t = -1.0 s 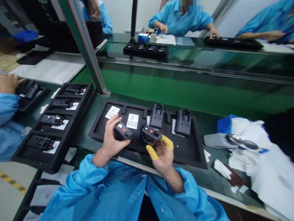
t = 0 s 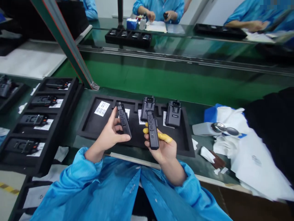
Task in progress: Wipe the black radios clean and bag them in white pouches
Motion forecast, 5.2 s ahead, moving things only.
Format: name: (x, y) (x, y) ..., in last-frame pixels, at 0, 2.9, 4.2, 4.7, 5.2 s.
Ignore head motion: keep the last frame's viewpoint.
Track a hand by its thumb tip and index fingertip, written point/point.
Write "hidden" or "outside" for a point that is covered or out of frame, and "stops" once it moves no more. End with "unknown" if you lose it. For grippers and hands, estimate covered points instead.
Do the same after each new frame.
black radio: (124, 120) hidden (148, 137) stops
black radio: (153, 130) (127, 107) stops
small white wiping cloth: (208, 155) (252, 150) (150, 132) (150, 130) (162, 130)
right hand: (156, 132)/(149, 127) (253, 148)/(246, 143) (166, 137)/(155, 141) (167, 134)/(153, 135) (175, 135)/(157, 130)

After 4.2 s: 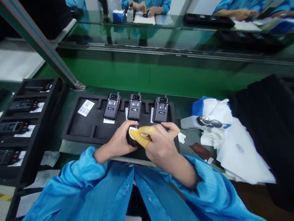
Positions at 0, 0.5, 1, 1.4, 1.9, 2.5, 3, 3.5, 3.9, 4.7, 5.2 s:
black radio: (132, 136) (132, 136) (133, 135) (133, 138) (132, 138) (130, 136) (132, 135) (132, 137) (130, 134) (101, 114) (86, 103)
small white wiping cloth: (132, 131) (132, 130) (143, 129) (133, 134) (132, 132) (129, 128) (138, 130) (131, 132) (143, 133) (149, 130) (150, 127)
left hand: (136, 143)/(138, 127) (135, 142)/(137, 127) (133, 142)/(138, 127) (136, 144)/(139, 130) (136, 144)/(138, 129) (135, 143)/(136, 127) (134, 143)/(137, 128) (135, 144)/(138, 129) (132, 141)/(135, 127) (109, 101)/(98, 89) (115, 119)/(112, 100)
right hand: (146, 136)/(137, 140) (147, 132)/(135, 134) (156, 133)/(138, 129) (147, 136)/(131, 138) (149, 133)/(137, 135) (145, 132)/(137, 136) (154, 137)/(144, 141) (145, 137)/(129, 137) (155, 135)/(141, 133) (155, 134)/(149, 133) (154, 132)/(147, 129)

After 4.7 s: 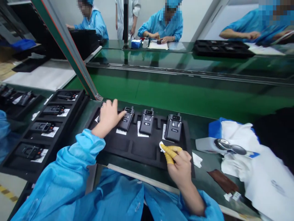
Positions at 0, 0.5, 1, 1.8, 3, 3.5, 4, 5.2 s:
black radio: (116, 123) (105, 112) stops
black radio: (126, 119) (127, 122) (132, 144) (132, 146) (135, 146) (133, 149) (134, 148) (124, 117)
black radio: (147, 122) (147, 122) (147, 122) (147, 122) (147, 122) (147, 122) (147, 122) (151, 118)
small white wiping cloth: (162, 146) (163, 143) (134, 135) (133, 138) (145, 141) (134, 146) (157, 147) (167, 147)
left hand: (125, 113)/(116, 102) (129, 131)/(129, 112) (133, 146)/(136, 135) (133, 148)/(139, 138) (134, 149)/(141, 138) (136, 151)/(141, 139) (133, 150)/(141, 139) (153, 129)/(149, 107)
right hand: (169, 152)/(162, 150) (167, 150)/(160, 145) (146, 142)/(132, 135) (151, 145)/(132, 138) (159, 150)/(147, 150) (151, 151)/(131, 145) (168, 152)/(157, 149) (173, 154)/(166, 150)

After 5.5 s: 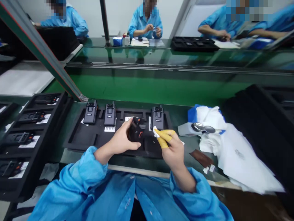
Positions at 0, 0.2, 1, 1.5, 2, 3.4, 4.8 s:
black radio: (135, 131) (134, 138) (135, 145) (140, 146) (138, 147) (137, 146) (135, 145)
small white wiping cloth: (156, 131) (151, 128) (146, 138) (143, 142) (141, 140) (183, 127) (152, 140)
left hand: (140, 142)/(136, 118) (134, 150)/(138, 131) (136, 152)/(143, 137) (141, 154)/(145, 138) (139, 153)/(143, 138) (139, 152)/(143, 138) (140, 151)/(143, 137)
right hand: (159, 136)/(153, 132) (155, 134)/(148, 128) (159, 146)/(142, 136) (156, 150)/(139, 141) (155, 147)/(139, 140) (193, 137)/(183, 132) (165, 145)/(152, 142)

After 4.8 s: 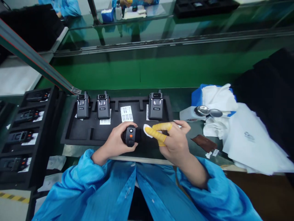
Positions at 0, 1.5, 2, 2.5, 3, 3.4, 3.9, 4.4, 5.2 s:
black radio: (130, 136) (128, 104) stops
black radio: (156, 106) (158, 111) (154, 135) stops
small white wiping cloth: (147, 130) (177, 126) (157, 129) (170, 129) (167, 133) (159, 130) (164, 129) (187, 121) (206, 109)
left hand: (135, 142)/(137, 128) (160, 120)/(152, 94) (152, 143)/(163, 128) (154, 144)/(163, 131) (156, 143)/(164, 129) (158, 143)/(166, 130) (157, 143)/(164, 130) stops
right hand: (161, 134)/(147, 133) (179, 131)/(173, 126) (173, 138)/(156, 129) (185, 140)/(166, 129) (185, 140)/(167, 135) (178, 136)/(160, 135) (181, 137)/(164, 134) (200, 132)/(190, 129) (217, 119)/(207, 119)

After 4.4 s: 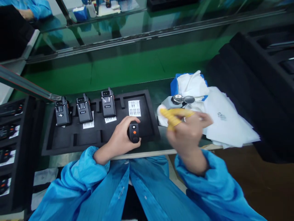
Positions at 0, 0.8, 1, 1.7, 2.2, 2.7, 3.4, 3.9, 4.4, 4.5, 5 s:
black radio: (134, 132) (134, 132) (134, 132) (136, 134) (135, 122) (135, 107) (134, 104) stops
small white wiping cloth: (161, 112) (179, 98) (175, 98) (137, 130) (161, 122) (166, 118) (153, 92) (130, 95) (132, 93) (130, 94) (135, 92)
left hand: (136, 137)/(140, 124) (137, 137)/(140, 124) (137, 137)/(140, 124) (137, 139)/(142, 125) (142, 128)/(139, 108) (141, 97)/(128, 83) (144, 139)/(138, 120) (142, 136)/(139, 120) stops
right hand: (173, 120)/(165, 119) (189, 105)/(181, 107) (186, 106)/(179, 108) (152, 131)/(134, 131) (174, 127)/(161, 125) (181, 127)/(167, 123) (166, 98)/(156, 98) (137, 95)/(135, 100) (139, 93)/(136, 98) (136, 93)/(135, 99) (141, 92)/(139, 97)

